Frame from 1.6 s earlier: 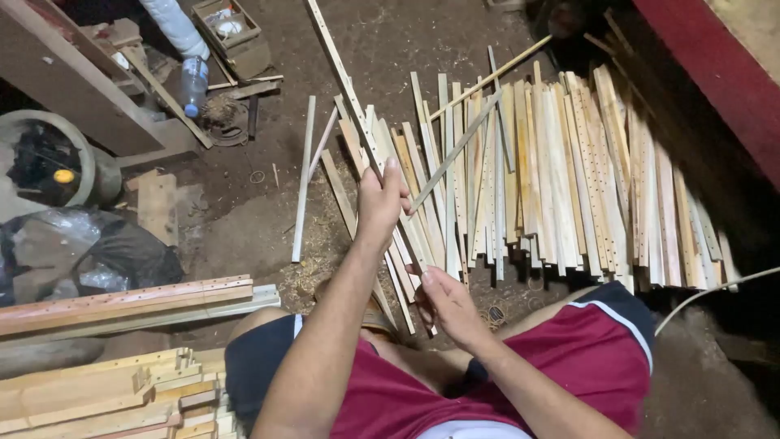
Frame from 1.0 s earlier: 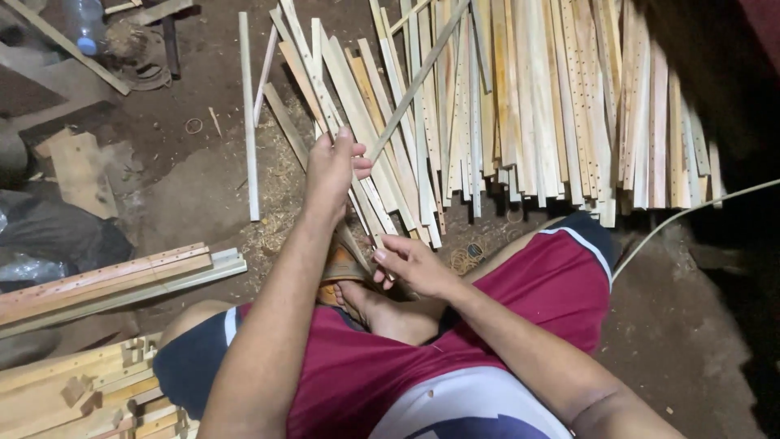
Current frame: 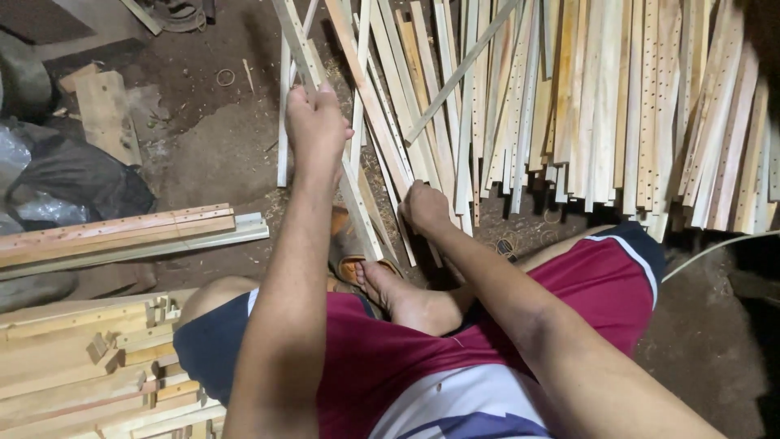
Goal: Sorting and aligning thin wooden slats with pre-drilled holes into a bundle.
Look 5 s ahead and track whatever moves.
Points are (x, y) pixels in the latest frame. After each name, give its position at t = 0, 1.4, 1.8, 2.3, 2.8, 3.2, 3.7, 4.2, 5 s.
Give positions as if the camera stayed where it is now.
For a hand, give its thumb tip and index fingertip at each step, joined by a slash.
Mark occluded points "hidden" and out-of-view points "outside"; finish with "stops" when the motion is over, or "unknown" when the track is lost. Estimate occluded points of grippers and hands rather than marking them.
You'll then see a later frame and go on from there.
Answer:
bundle of drilled wooden slats: (323, 110) (444, 120) (413, 109) (415, 118) (412, 106) (412, 110) (412, 108) (403, 114) (396, 111)
left hand: (319, 87)/(315, 90) (466, 131)/(455, 139) (427, 128)/(428, 141) (422, 116)/(431, 135) (429, 114)/(416, 129) (438, 118)/(425, 138) (441, 120)/(428, 130) (431, 122)/(418, 119) (426, 129)/(412, 125)
right hand: (402, 203)/(416, 197) (439, 272)/(429, 267) (570, 166)/(585, 168) (575, 172)/(563, 174) (427, 256)/(418, 225) (526, 174)/(556, 152) (514, 190)/(518, 187) (495, 199)/(497, 201) (516, 184)/(515, 188)

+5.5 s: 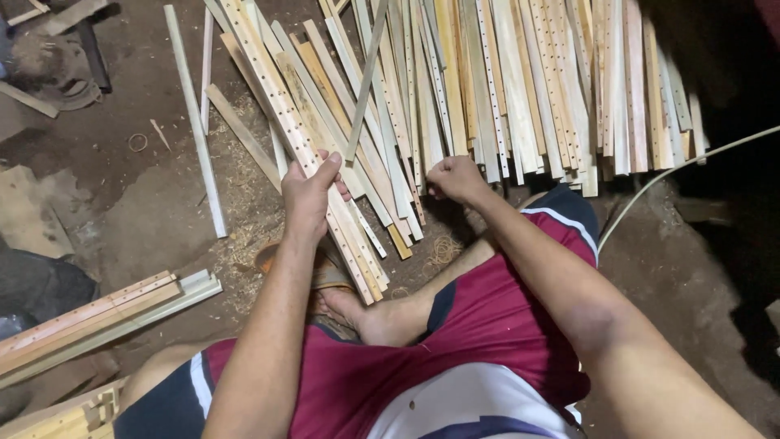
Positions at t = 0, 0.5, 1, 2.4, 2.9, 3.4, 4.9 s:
bundle of drilled wooden slats: (300, 146) (311, 139) (291, 131) (303, 127) (305, 131) (307, 137) (311, 129)
thin pale drilled slat: hidden hidden hidden hidden (469, 82) (456, 125) (456, 125)
right hand: (431, 178)/(433, 182) (379, 261)/(385, 245) (469, 143)/(491, 133) (539, 165)/(554, 153) (544, 151)/(543, 145) (416, 237)/(407, 218) (386, 254)/(392, 257)

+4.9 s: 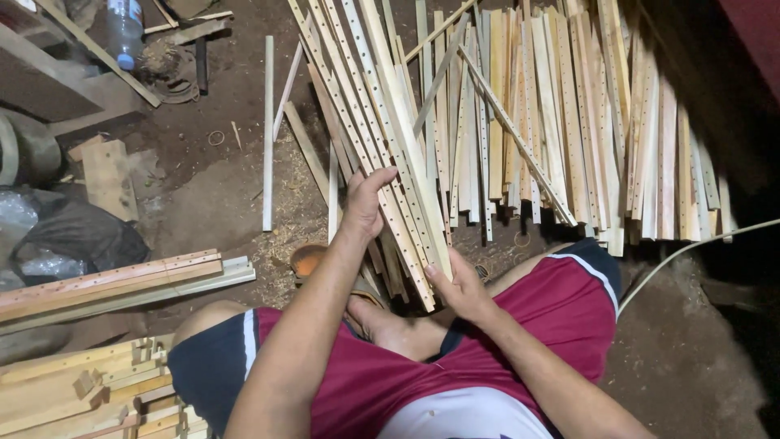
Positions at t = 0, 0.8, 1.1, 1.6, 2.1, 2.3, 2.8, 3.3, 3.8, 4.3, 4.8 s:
bundle of drilled wooden slats: (380, 146) (358, 135) (343, 140) (324, 152) (314, 151) (325, 161) (325, 142) (452, 221) (461, 210) (462, 190) (463, 215)
tan rubber band: hidden hidden hidden hidden hidden hidden (452, 265) (567, 92) (572, 141) (490, 200) (596, 151)
left hand: (394, 171)/(387, 164) (398, 164)/(386, 165) (358, 126)/(359, 124) (319, 120)/(321, 121) (315, 120)/(311, 110) (334, 133)/(331, 123) (363, 147)/(350, 144) (444, 255)/(447, 231) (458, 246)/(468, 209) (479, 231)/(469, 212) (450, 251)/(450, 232)
right hand: (422, 266)/(426, 271) (411, 282)/(413, 232) (419, 294)/(411, 244) (472, 212)/(447, 205) (483, 249)/(491, 250) (469, 261)/(470, 261) (462, 258)/(466, 259) (571, 61)/(570, 67) (573, 142)/(575, 142) (508, 192)/(506, 195) (642, 116)/(593, 116)

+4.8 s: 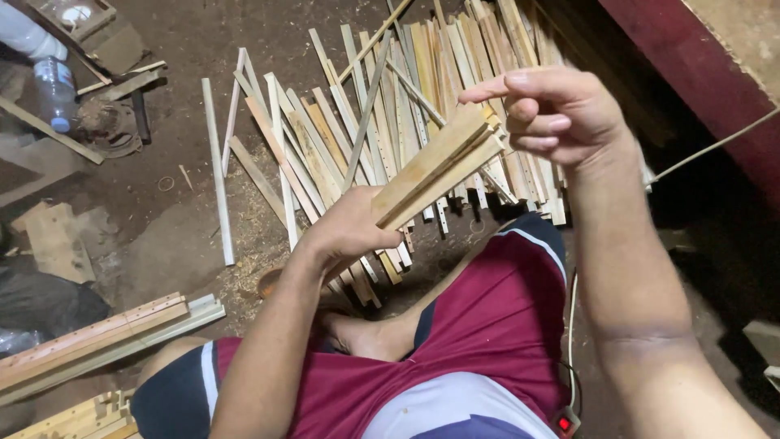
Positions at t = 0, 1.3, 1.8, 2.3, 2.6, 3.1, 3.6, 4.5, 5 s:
bundle of drilled wooden slats: (396, 205) (313, 157) (311, 162) (351, 172) (353, 184) (370, 191) (279, 178) outside (76, 371)
tan rubber band: (485, 122) hidden (292, 278) hidden hidden hidden (359, 285) hidden hidden
tan rubber band: hidden hidden hidden hidden (390, 176) (422, 125) (159, 130) hidden hidden
left hand: (391, 242)/(388, 223) (326, 165)/(317, 149) (330, 170)/(308, 151) (388, 199)/(369, 163) (390, 227)/(373, 195) (393, 235)/(385, 195) (206, 130)/(204, 141) (56, 216)/(34, 212) (140, 172)/(151, 179)
right hand: (514, 84)/(475, 92) (439, 244)/(438, 243) (425, 253)/(428, 247) (362, 158)/(358, 160) (394, 142)/(377, 153) (472, 128)/(436, 131) (347, 296)/(339, 253) (58, 373)/(17, 341) (186, 259)/(177, 240)

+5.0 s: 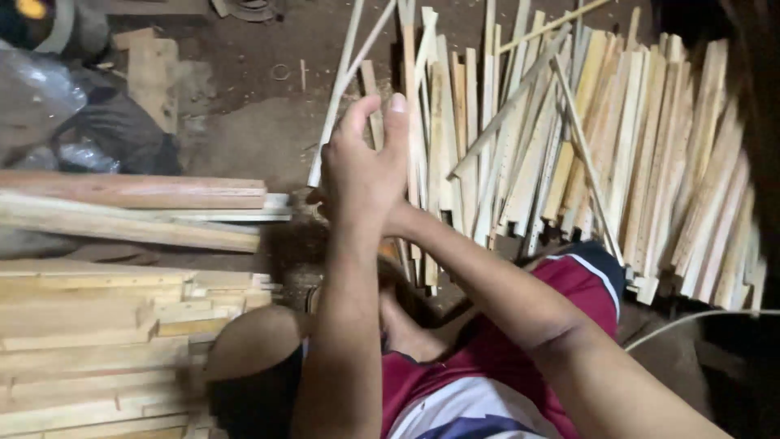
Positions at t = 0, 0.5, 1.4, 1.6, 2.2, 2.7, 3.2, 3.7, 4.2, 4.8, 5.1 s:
bundle of peach-colored drilled slats: hidden hidden (667, 157) (608, 159) (466, 141) (464, 139) (465, 133) (470, 146) (471, 152) (479, 160) (477, 160)
yellow-orange wooden slat: (578, 124) (578, 124) (578, 124) (578, 124) (578, 124) (578, 124) (578, 124) (581, 151) (565, 161) stops
thin pale drilled slat: (586, 159) (587, 134) hidden hidden hidden hidden hidden hidden hidden hidden hidden
left hand: (404, 108)/(383, 109) (488, 168)/(466, 182) (513, 192)/(487, 185) (531, 179)/(499, 167) (484, 125)/(478, 145) (479, 137)/(472, 157) (480, 135)/(473, 155) (486, 147)/(478, 164) (484, 149)/(474, 167) (491, 156)/(481, 173) (490, 156)/(480, 173)
right hand: (343, 191)/(340, 167) (602, 193)/(614, 184) (666, 204)/(648, 219) (580, 215)/(589, 210) (560, 214)/(583, 210) (544, 210)/(543, 214) (545, 200)/(554, 202) (539, 223)/(540, 223) (589, 210)/(585, 206) (630, 255)/(647, 256) (646, 239)/(641, 243)

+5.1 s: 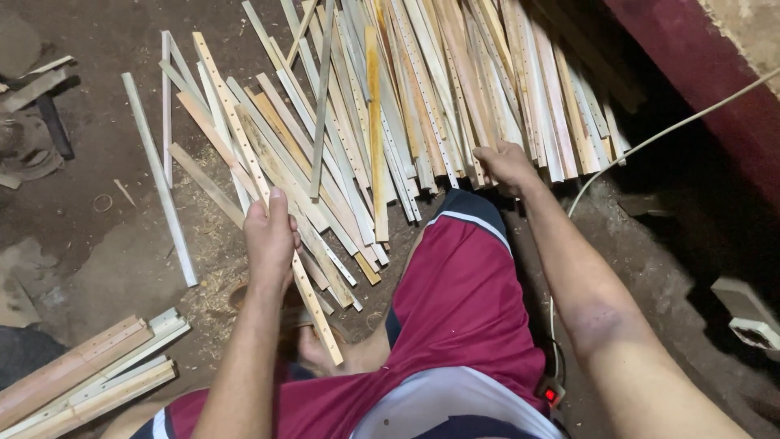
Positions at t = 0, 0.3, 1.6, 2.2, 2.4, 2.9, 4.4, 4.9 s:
bundle of peach-colored drilled slats: (267, 199) (269, 199) (241, 191) (239, 180) (258, 179) (274, 183) (274, 182) (272, 174)
left hand: (272, 189)/(282, 205) (274, 190)/(284, 207) (247, 184)/(266, 193) (262, 177)/(265, 189) (285, 180)/(280, 189) (312, 200)/(296, 194) (310, 197)/(294, 191) (316, 194)/(295, 189)
right hand: (480, 153)/(483, 157) (467, 151)/(471, 164) (327, 270)/(322, 262) (417, 146)/(424, 147) (390, 187)/(392, 186) (438, 162)/(454, 156) (452, 177)/(450, 170) (362, 269)/(358, 255)

